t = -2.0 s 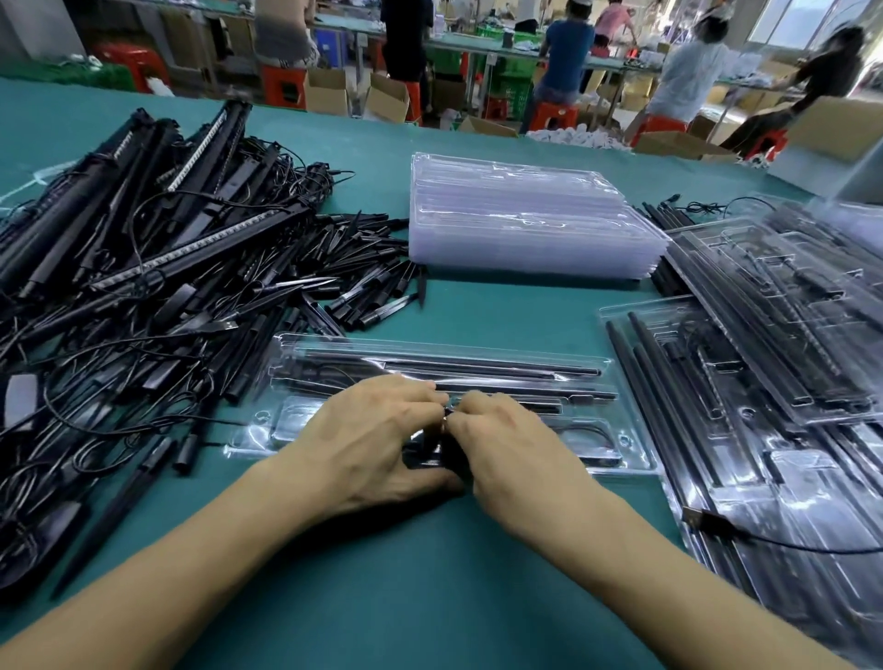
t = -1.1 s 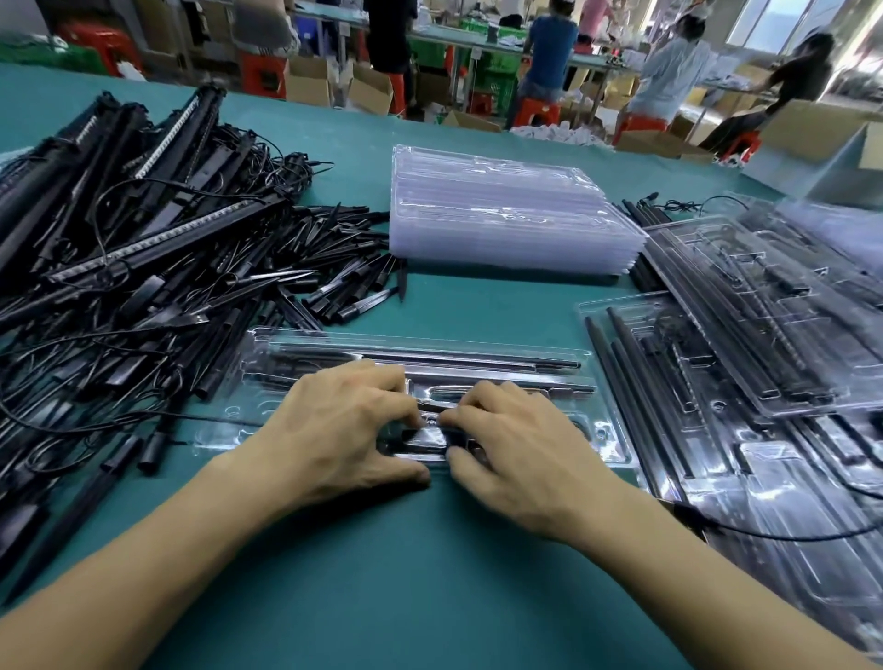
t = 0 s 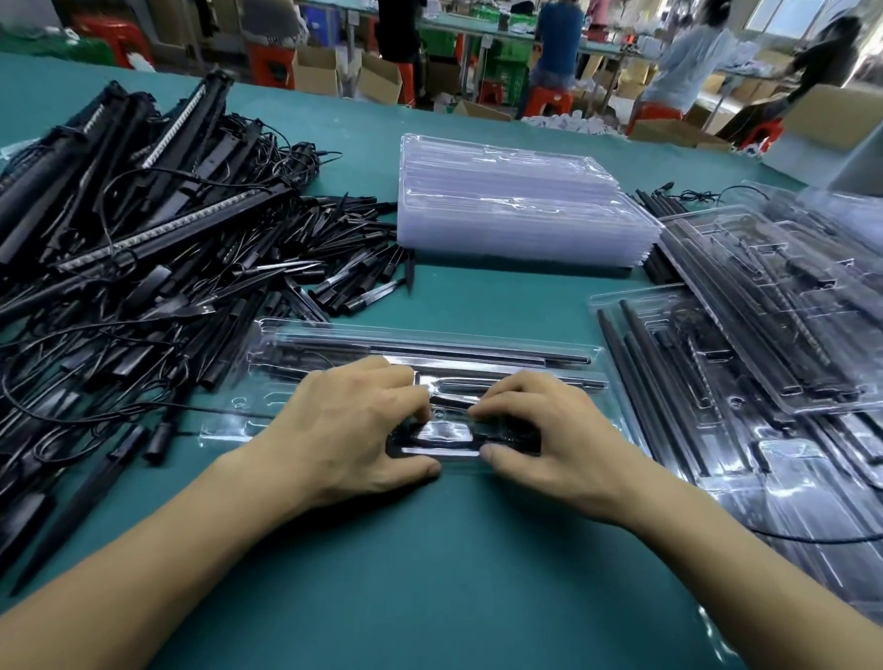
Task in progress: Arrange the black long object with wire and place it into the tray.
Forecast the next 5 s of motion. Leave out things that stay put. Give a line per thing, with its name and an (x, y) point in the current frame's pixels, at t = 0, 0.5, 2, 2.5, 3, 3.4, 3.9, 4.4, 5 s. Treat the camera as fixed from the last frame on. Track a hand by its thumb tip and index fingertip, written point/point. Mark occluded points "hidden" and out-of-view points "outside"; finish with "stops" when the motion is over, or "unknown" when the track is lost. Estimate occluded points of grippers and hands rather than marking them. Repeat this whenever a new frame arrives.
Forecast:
left hand: (446, 467)/(422, 426) (454, 471)/(437, 423) (451, 364)/(422, 345) (458, 379)/(428, 360) (448, 452)/(439, 407) (445, 446)/(425, 412) (440, 443)/(424, 414) (438, 423)/(431, 411) (452, 419)/(438, 407)
right hand: (482, 452)/(468, 417) (467, 459)/(457, 404) (505, 459)/(492, 417) (464, 504)/(471, 427) (458, 441)/(444, 391) (443, 444)/(439, 409) (441, 442)/(441, 418) (438, 407)/(458, 384) (437, 404)/(455, 388)

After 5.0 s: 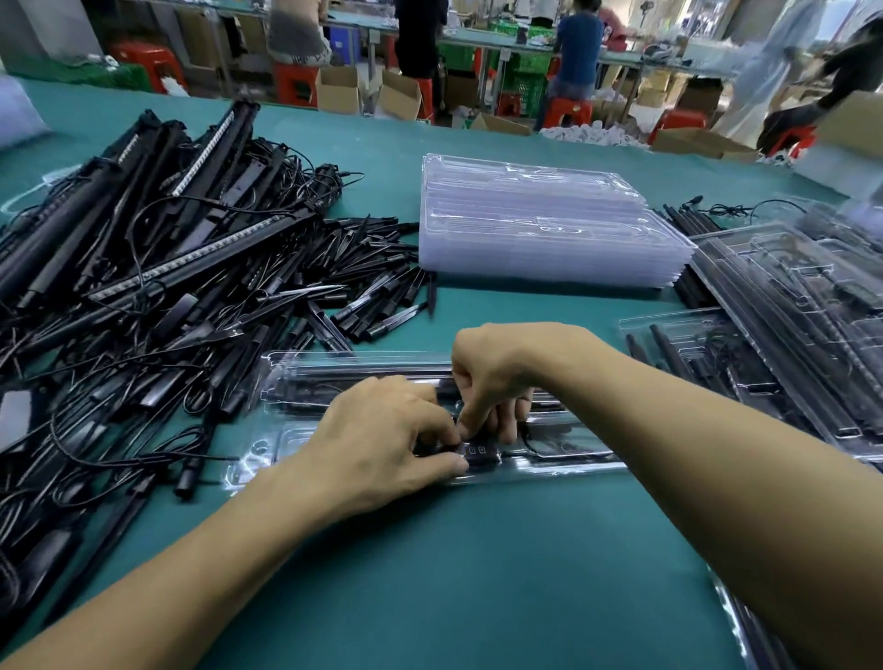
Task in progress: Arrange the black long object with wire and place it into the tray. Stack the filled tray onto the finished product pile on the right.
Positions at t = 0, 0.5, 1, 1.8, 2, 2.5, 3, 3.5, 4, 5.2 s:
clear plastic tray holding a black wired light bar: (439, 414) (434, 415) (436, 414) (435, 414) (436, 415) (446, 408) (467, 333) (453, 196) (585, 180) outside
black plastic ground spike: hidden hidden hidden hidden hidden hidden (415, 463) (415, 463) (415, 463) (251, 477)
left hand: (476, 457)/(460, 441) (477, 460)/(457, 441) (479, 459)/(452, 447) (477, 460)/(463, 445) (487, 487)/(460, 447) (431, 385)/(402, 302) (443, 315)/(386, 321) (454, 208)/(445, 245) (522, 255)/(516, 274) (261, 376)/(280, 358)
right hand: (460, 437)/(478, 419) (462, 432)/(473, 418) (463, 437)/(473, 429) (470, 430)/(487, 412) (530, 363)/(529, 335) (554, 368)/(569, 337) (650, 233)/(679, 184) (526, 312)/(532, 327) (637, 270)/(645, 264) outside

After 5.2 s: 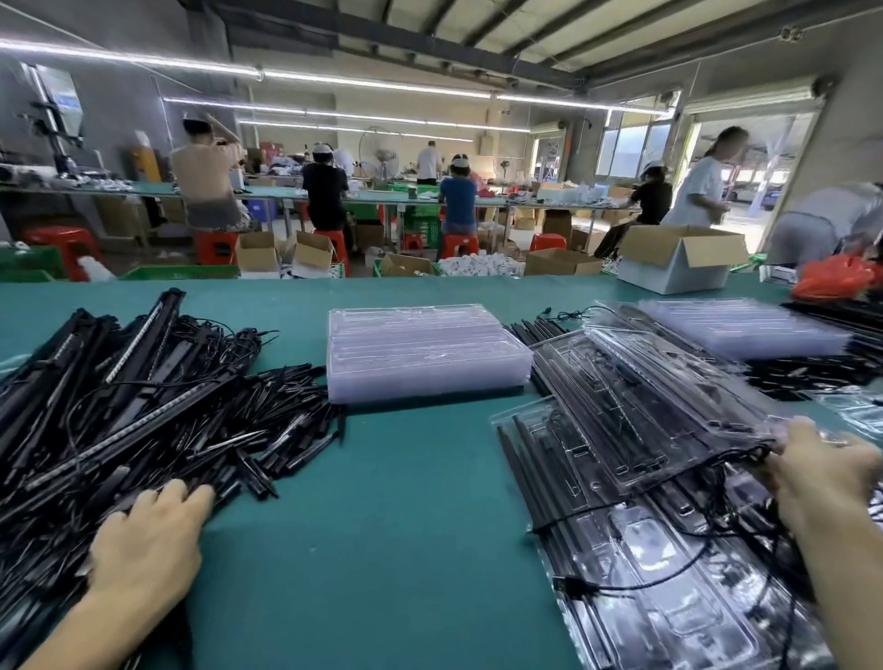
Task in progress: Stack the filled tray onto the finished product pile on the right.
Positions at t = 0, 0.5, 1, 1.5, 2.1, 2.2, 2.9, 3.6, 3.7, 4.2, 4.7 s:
clear plastic tray holding a black wired light bar: (676, 387) (519, 360) stops
left hand: (186, 528)/(204, 509) (233, 502)/(230, 507) (329, 415)/(330, 414) (336, 403)/(333, 401) (337, 377)/(328, 370) (337, 375)/(330, 369) (342, 379)/(335, 370) (357, 369)/(325, 371) (359, 369)/(327, 371) (358, 372)/(328, 365) (356, 377)/(329, 360)
right hand: (791, 418)/(829, 430) (682, 436)/(709, 425) (454, 440)/(456, 444) (371, 373)/(369, 361) (369, 373)/(370, 374) (370, 373)/(370, 375) (364, 367)/(371, 373) (366, 361)/(373, 371) (366, 362)/(370, 369) (368, 365)/(370, 371) (375, 304)/(375, 310)

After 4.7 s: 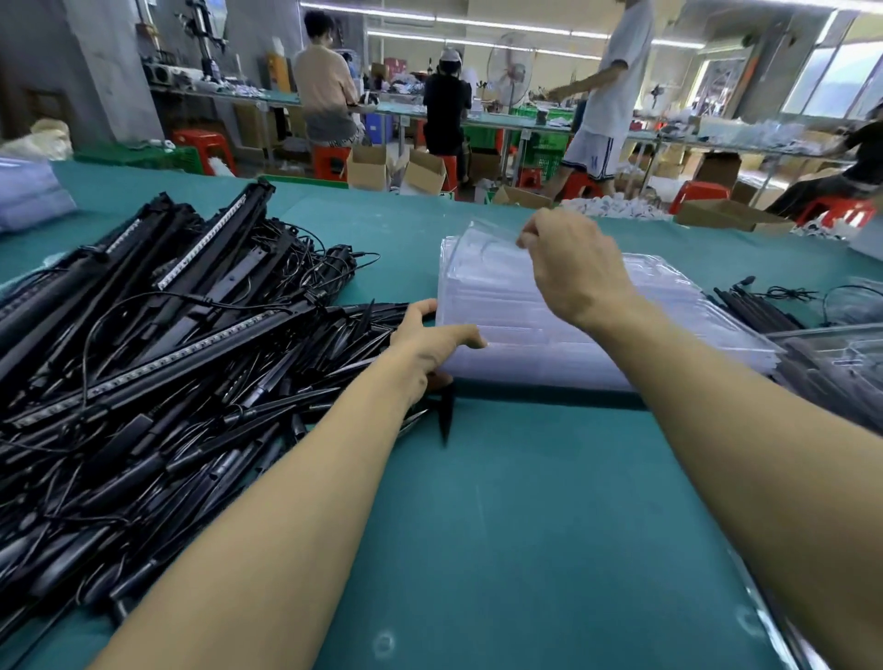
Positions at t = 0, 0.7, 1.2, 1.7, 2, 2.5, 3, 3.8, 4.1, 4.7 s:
empty clear plastic clamshell tray: (593, 287) (593, 289) (590, 294) (597, 279) (598, 269) (601, 286) (600, 300) (619, 274) (608, 305) (555, 260)
left hand: (480, 336)/(443, 303) (456, 319)/(441, 293) (477, 325)/(445, 314) (486, 328)/(459, 329) (490, 350)/(458, 331) (449, 314)/(432, 292) (439, 300)/(448, 303) (447, 299)/(459, 301) (487, 357)/(480, 363) (480, 353)/(473, 354)
right hand: (532, 225)/(529, 236) (515, 282)/(524, 292) (493, 312)/(493, 325) (540, 211)/(532, 234) (552, 187)/(539, 207) (550, 217)/(541, 239) (450, 277)/(449, 269) (510, 272)/(512, 255) (547, 385)/(532, 358) (583, 348)/(546, 322)

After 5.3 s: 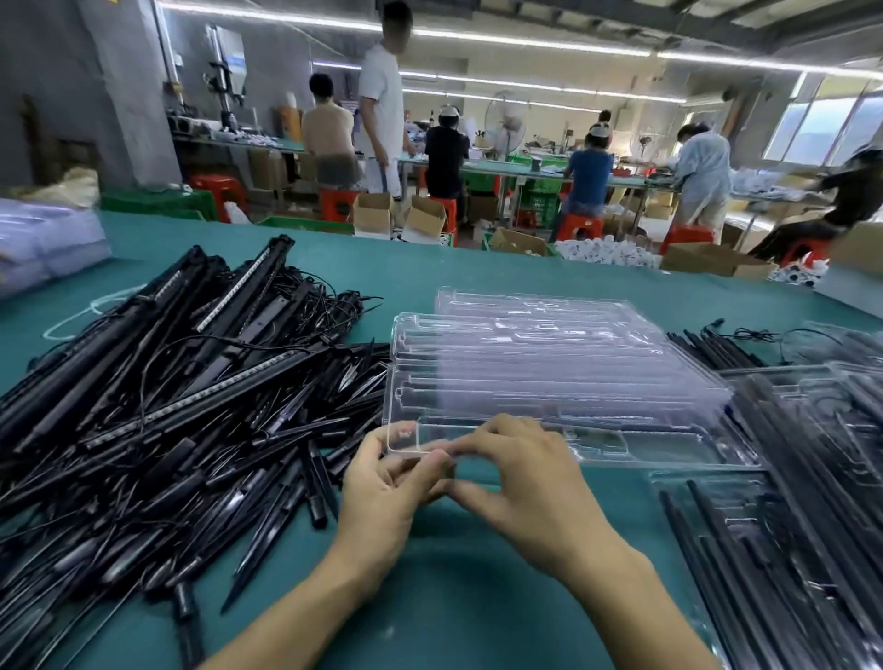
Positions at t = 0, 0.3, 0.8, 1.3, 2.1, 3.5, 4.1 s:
empty clear plastic clamshell tray: (559, 387) (556, 398) (563, 424) (561, 441) (554, 439) (554, 442) (565, 432)
left hand: (445, 456)/(418, 432) (441, 446)/(420, 433) (412, 432)/(399, 437) (393, 423)/(394, 428) (394, 426)/(392, 430) (393, 429)/(390, 433) (395, 422)/(379, 401)
right hand: (442, 480)/(436, 444) (457, 454)/(450, 459) (452, 459)/(447, 469) (444, 462)/(427, 470) (447, 464)/(425, 465) (451, 472)/(452, 492) (460, 477)/(460, 480)

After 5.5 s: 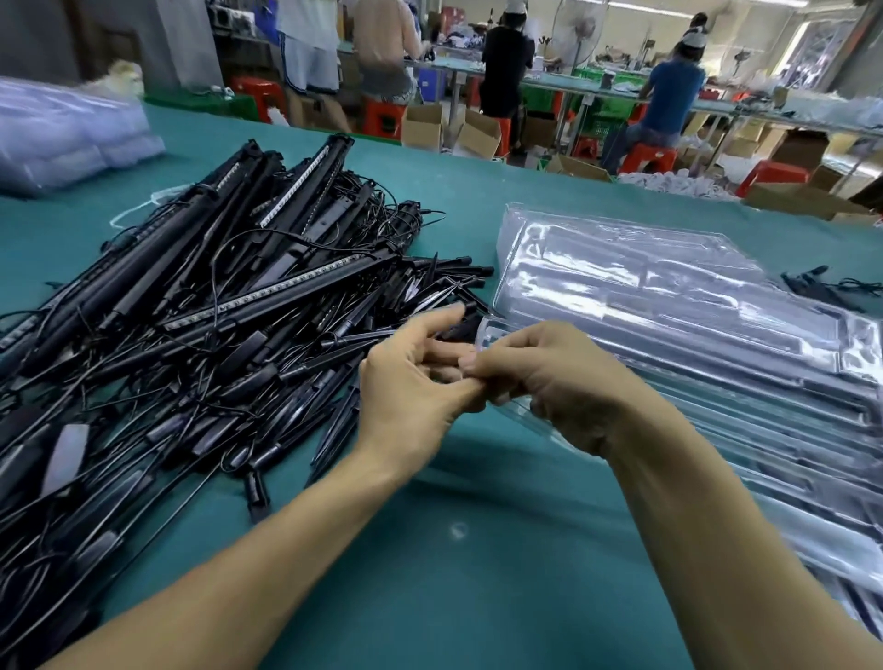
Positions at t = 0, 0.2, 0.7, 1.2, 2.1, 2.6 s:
empty clear plastic clamshell tray: (683, 366) (681, 363) (689, 373) (703, 369) (689, 374) (687, 381)
left hand: (496, 378)/(475, 318) (493, 381)/(459, 297) (467, 369)/(470, 327) (445, 384)/(461, 408) (434, 370)/(447, 382) (469, 381)/(450, 365)
right hand: (463, 369)/(475, 388) (462, 369)/(478, 392) (469, 335)/(488, 347) (453, 357)/(472, 374) (528, 378)/(547, 402) (495, 364)/(517, 388)

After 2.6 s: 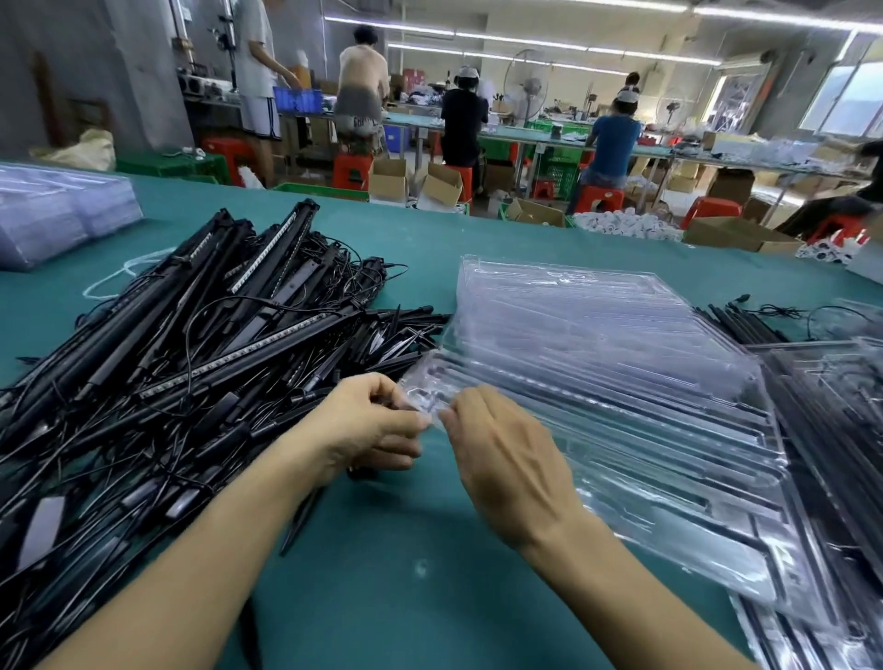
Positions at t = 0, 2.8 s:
empty clear plastic clamshell tray: (607, 414) (542, 453)
right hand: (444, 411)/(464, 432) (288, 449)/(382, 355)

